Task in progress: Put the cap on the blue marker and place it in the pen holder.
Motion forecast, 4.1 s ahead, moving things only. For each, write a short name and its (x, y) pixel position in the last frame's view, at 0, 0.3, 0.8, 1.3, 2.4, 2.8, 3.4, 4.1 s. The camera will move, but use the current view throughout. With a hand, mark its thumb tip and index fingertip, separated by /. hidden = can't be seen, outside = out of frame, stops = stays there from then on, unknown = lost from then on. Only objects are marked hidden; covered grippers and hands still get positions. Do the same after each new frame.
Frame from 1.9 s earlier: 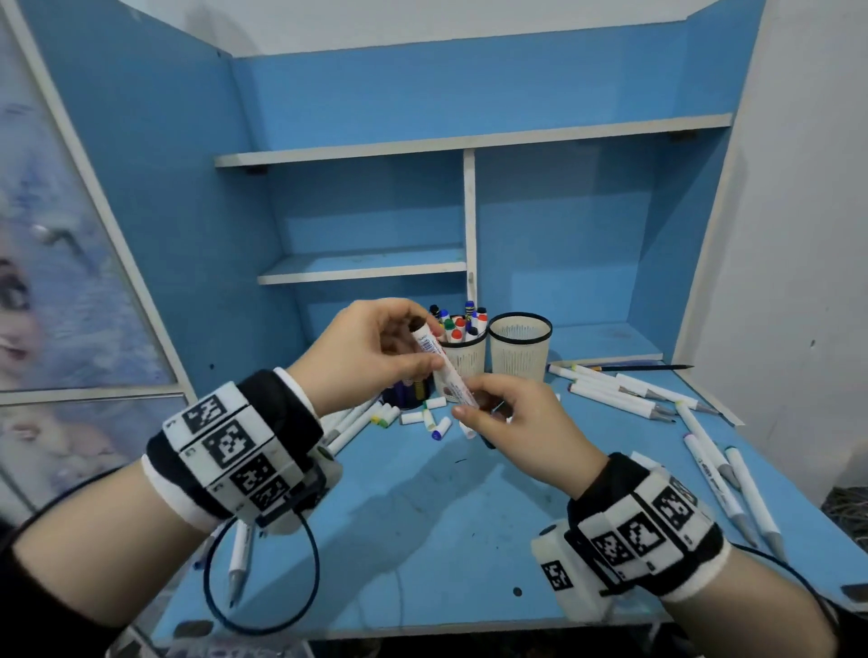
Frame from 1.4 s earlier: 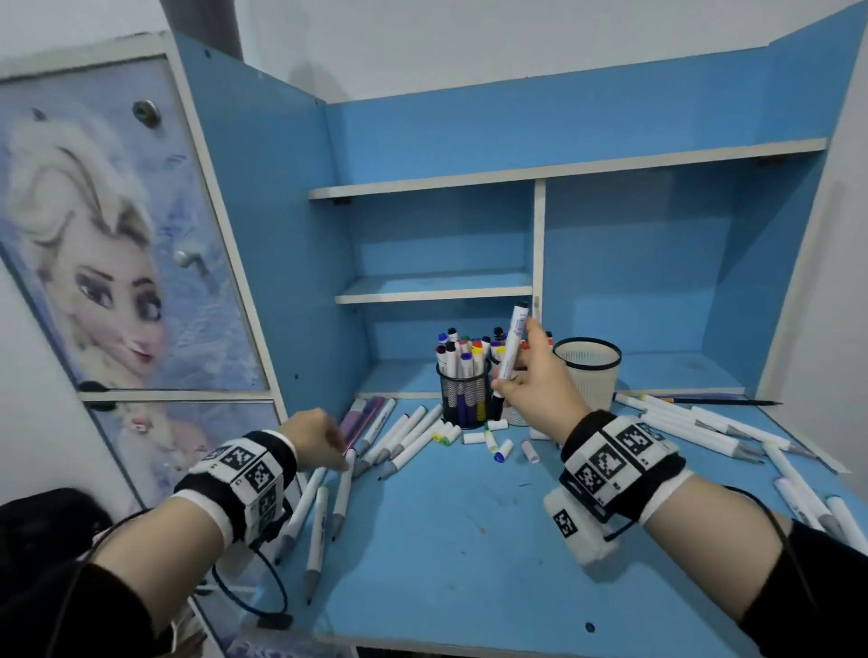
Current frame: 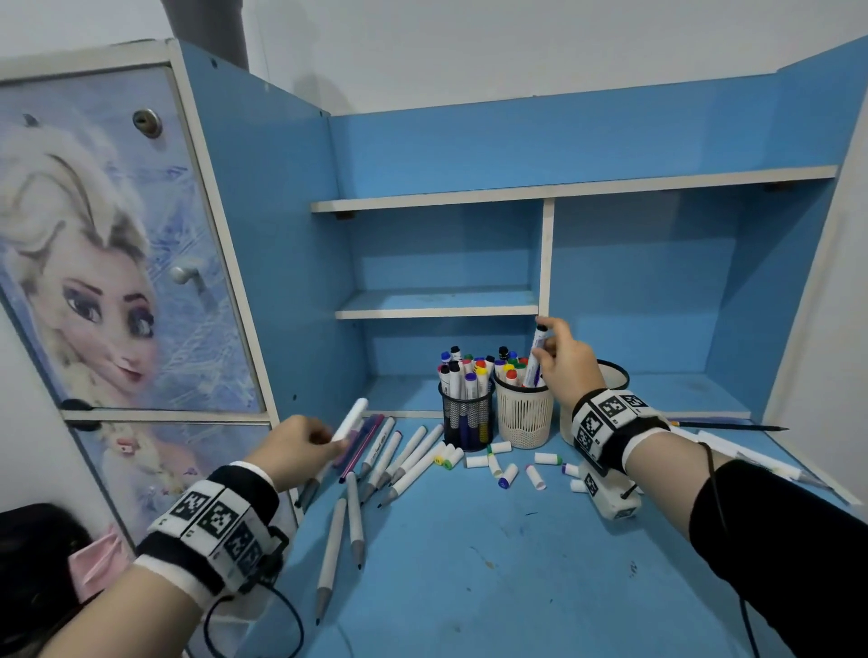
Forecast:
white marker with blue ends: (334, 445) (390, 431) (432, 459) (465, 455) (477, 445) (504, 435) (555, 435) (581, 457)
white cap with blue tip: hidden hidden hidden hidden (612, 468) (609, 426) (671, 462) (662, 467)
left hand: (348, 440)/(331, 456) (390, 434)/(399, 418) (439, 427)/(441, 432) (445, 437)/(433, 414) (457, 429)/(444, 407) (477, 420)/(465, 412) (526, 422)/(517, 415) (544, 454)/(553, 443)
right hand: (538, 347)/(538, 321) (536, 361)/(523, 325) (557, 388)/(538, 377) (621, 495)/(601, 486) (614, 474)/(612, 459) (607, 434)/(594, 420) (681, 464)/(678, 449) (650, 471)/(647, 453)

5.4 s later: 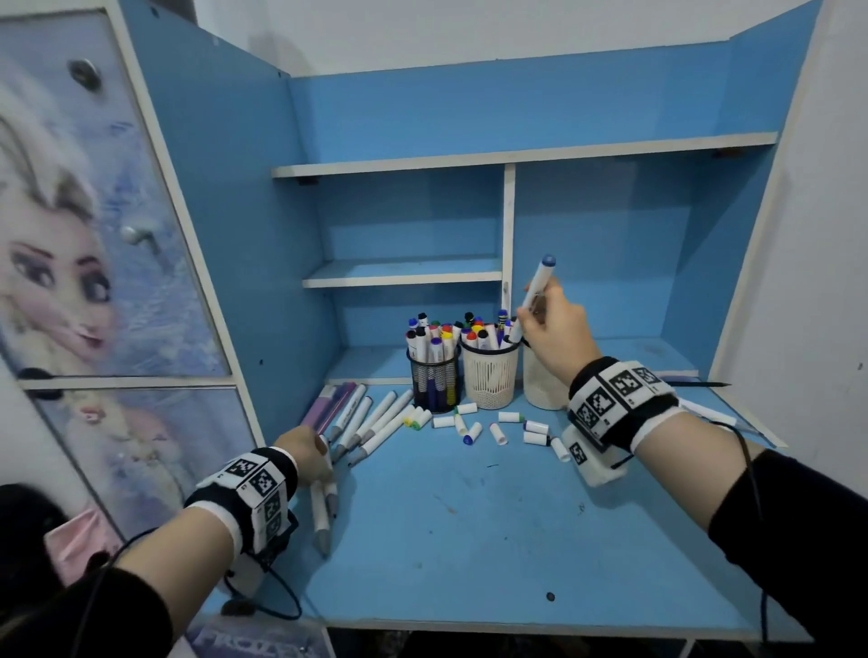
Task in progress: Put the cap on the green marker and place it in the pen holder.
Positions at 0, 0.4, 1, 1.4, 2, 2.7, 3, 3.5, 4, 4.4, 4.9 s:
white marker with blue ends: (532, 298) (564, 305) (570, 332) (562, 340) stops
white marker with green ends: (320, 513) (321, 520) (340, 482) (402, 415) (390, 374) (393, 373) (385, 363) (440, 361) (487, 364) (509, 382) (516, 408)
white cap with green tip: hidden hidden hidden hidden hidden (506, 418) (507, 407) (546, 379) (581, 387) (580, 393) (582, 415)
left hand: (333, 476)/(325, 461) (336, 477)/(311, 464) (330, 434)/(337, 420) (372, 389)/(372, 372) (356, 360)/(350, 343) (357, 361)/(352, 347) (345, 354)/(339, 341) (397, 353)/(394, 338) (441, 356)/(438, 338) (464, 375)/(465, 361) (493, 401)/(496, 396)
right hand: (518, 308)/(526, 291) (559, 315)/(580, 271) (573, 339)/(565, 327) (560, 374)/(547, 364) (540, 448)/(533, 419) (509, 418)/(505, 412) (506, 406)/(500, 400) (544, 379)/(540, 375) (586, 388)/(575, 380) (573, 393)/(566, 384) (544, 408)/(538, 400)

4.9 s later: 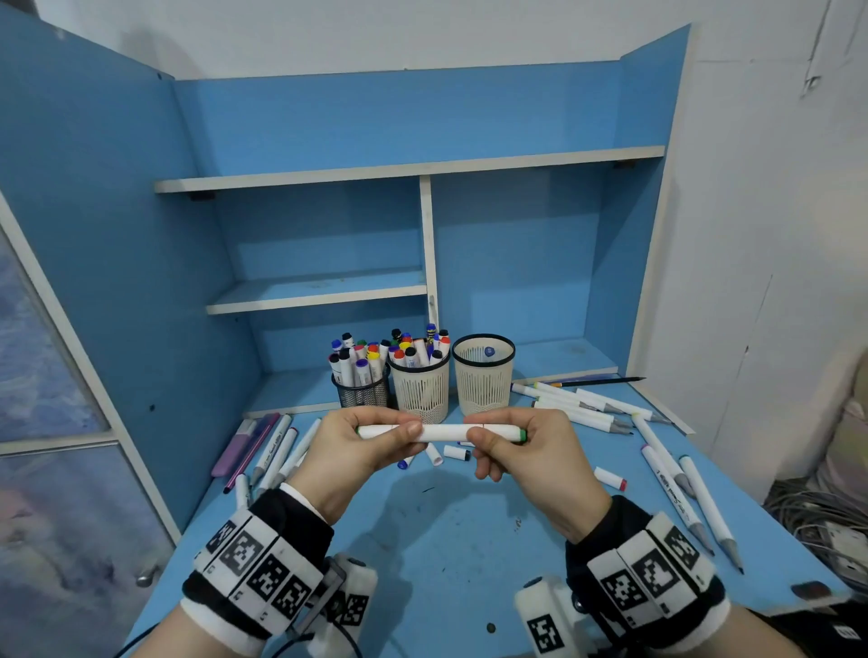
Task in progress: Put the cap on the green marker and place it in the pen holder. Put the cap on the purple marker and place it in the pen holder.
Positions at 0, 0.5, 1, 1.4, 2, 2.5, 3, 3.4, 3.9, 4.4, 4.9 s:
white marker with green ends: (442, 433) (423, 423) (441, 326) (483, 285) (505, 321) (490, 347) stops
white cap with green tip: (507, 434) (479, 449) hidden hidden hidden hidden hidden hidden hidden hidden hidden
white marker with purple ends: (241, 494) (241, 494) (241, 494) (237, 524) (241, 458) (291, 411) (294, 394) (305, 389) (326, 394) (330, 389) (391, 400)
white cap with purple tip: hidden hidden (470, 440) (470, 440) (470, 440) (470, 440) (470, 440) (470, 440) (468, 440) (461, 415) (497, 397)
left hand: (417, 429)/(420, 423) (421, 419)/(403, 390) (280, 466)/(270, 462) (261, 500)/(228, 509) (255, 453)/(260, 446) (298, 413)/(293, 406) (298, 393)/(297, 390) (306, 388)/(306, 384) (328, 392)/(326, 389) (334, 389)/(329, 382) (382, 405)/(372, 398)
right hand: (471, 430)/(464, 423) (438, 442)/(424, 431) (451, 349)/(449, 336) (472, 302)/(474, 290) (502, 314)/(538, 277) (489, 334)/(484, 330) (498, 417)/(491, 411) (491, 441)/(479, 424) (479, 443)/(455, 437) (466, 423)/(444, 408) (491, 402)/(486, 378)

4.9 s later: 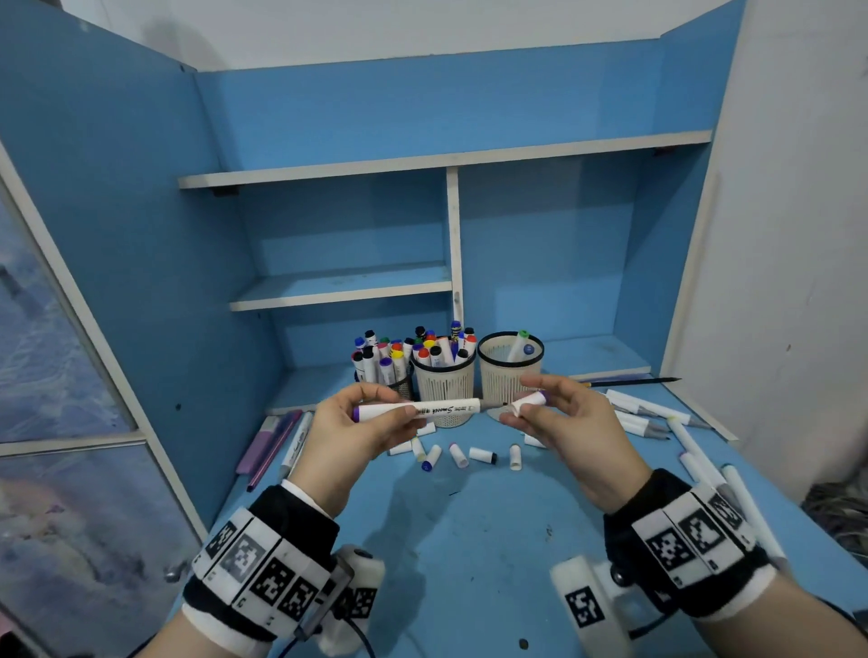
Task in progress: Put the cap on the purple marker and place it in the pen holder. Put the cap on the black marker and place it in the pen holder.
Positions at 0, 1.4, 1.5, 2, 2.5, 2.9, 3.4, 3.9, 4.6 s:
white marker with purple ends: (423, 408) (462, 406) (466, 407) (533, 371) (567, 308) (557, 317) (550, 323) (526, 336) (494, 352)
white cap with purple tip: (529, 402) (516, 452) (505, 454) (521, 427) (532, 347) hidden hidden hidden hidden
white marker with black ends: hidden hidden hidden hidden (343, 462) (338, 487) (330, 452) (318, 413) (352, 415)
left hand: (409, 409)/(400, 402) (440, 386)/(423, 355) (460, 387)/(442, 355) (354, 451)/(350, 444) (345, 456)/(343, 452) (346, 502)/(334, 486) (337, 425)/(325, 430) (313, 398)/(311, 396) (342, 398)/(338, 395)
right hand: (523, 408)/(518, 382) (484, 452)/(478, 424) (464, 456)/(463, 435) (508, 383)/(515, 370) (550, 310)/(567, 291) (547, 315)/(553, 307) (552, 321)/(553, 286) (534, 345)/(520, 324) (507, 439)/(498, 443)

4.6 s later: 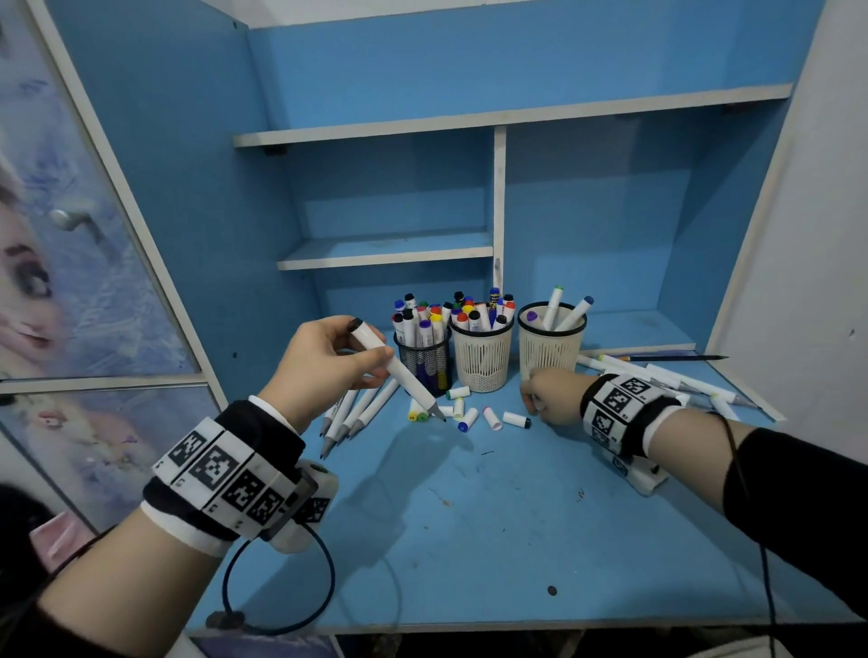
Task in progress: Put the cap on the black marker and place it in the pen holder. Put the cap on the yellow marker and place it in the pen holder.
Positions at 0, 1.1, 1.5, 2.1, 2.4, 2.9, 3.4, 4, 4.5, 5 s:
white marker with black ends: (397, 368) (438, 360) (501, 384) (514, 390) (508, 363) (582, 291) (588, 268) (588, 284) (571, 315) (553, 315)
white cap with black tip: (517, 421) (545, 392) (571, 391) (582, 401) (549, 404) (562, 350) (554, 307) hidden hidden hidden
white marker with yellow ends: hidden hidden hidden hidden hidden hidden hidden (339, 387) (328, 356) (356, 353)
left hand: (388, 351)/(385, 349) (412, 345)/(396, 337) (466, 378)/(463, 371) (484, 385)/(484, 372) (514, 354)/(491, 321) (383, 394)/(374, 387) (363, 406)/(345, 396) (331, 412)/(329, 407) (350, 366)/(340, 366) (373, 329)/(358, 346)
right hand: (542, 405)/(533, 409) (554, 402)/(541, 387) (580, 401)/(571, 378) (586, 411)/(578, 389) (534, 407)/(524, 393) (561, 322)/(568, 299) (578, 265)/(591, 238) (591, 277)/(592, 234) (573, 317)/(562, 289) (568, 393)/(550, 385)

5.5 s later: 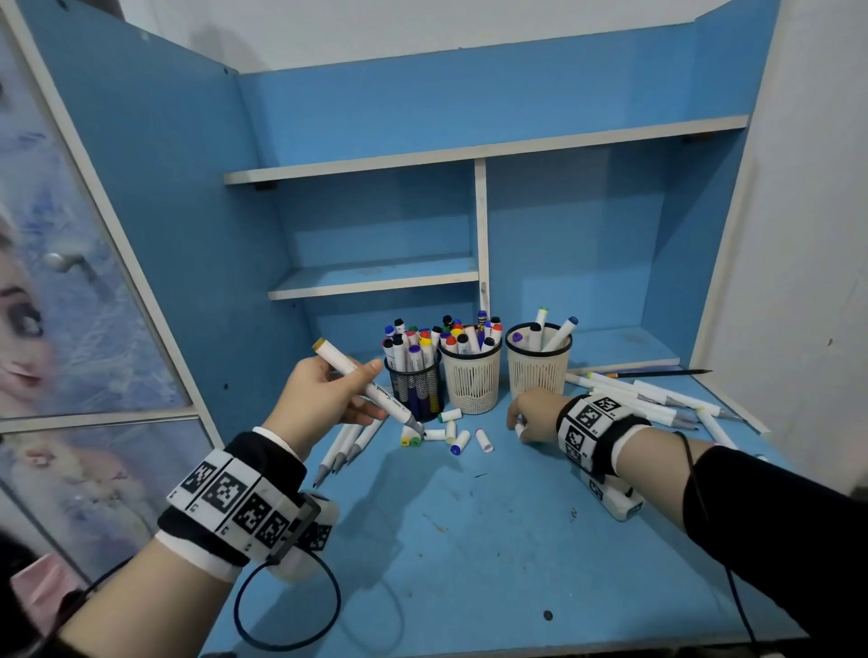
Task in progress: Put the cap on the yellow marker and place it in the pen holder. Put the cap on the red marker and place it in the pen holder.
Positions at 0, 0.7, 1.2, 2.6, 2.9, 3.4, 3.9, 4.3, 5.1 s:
white marker with yellow ends: (368, 385) (380, 399) (462, 392) (519, 386) (555, 383) (576, 307) (565, 303) (556, 327) (561, 337)
white cap with yellow tip: (521, 429) (516, 398) (581, 396) (559, 432) (554, 447) (554, 349) hidden hidden hidden
white marker with red end: hidden hidden hidden hidden hidden hidden hidden (335, 425) (390, 371)
left hand: (381, 361)/(372, 375) (383, 390)/(381, 392) (462, 393)/(456, 384) (540, 389)/(514, 368) (458, 409)/(443, 400) (356, 438)/(330, 414) (364, 434)/(332, 403) (361, 410)/(337, 413) (408, 357)/(393, 351)
right hand: (520, 433)/(509, 421) (512, 407)/(498, 394) (581, 392)/(588, 379) (531, 429)/(529, 422) (539, 403)/(545, 369) (562, 323)/(610, 231) (574, 296)/(577, 265) (561, 319)/(553, 305) (561, 414)/(550, 411)

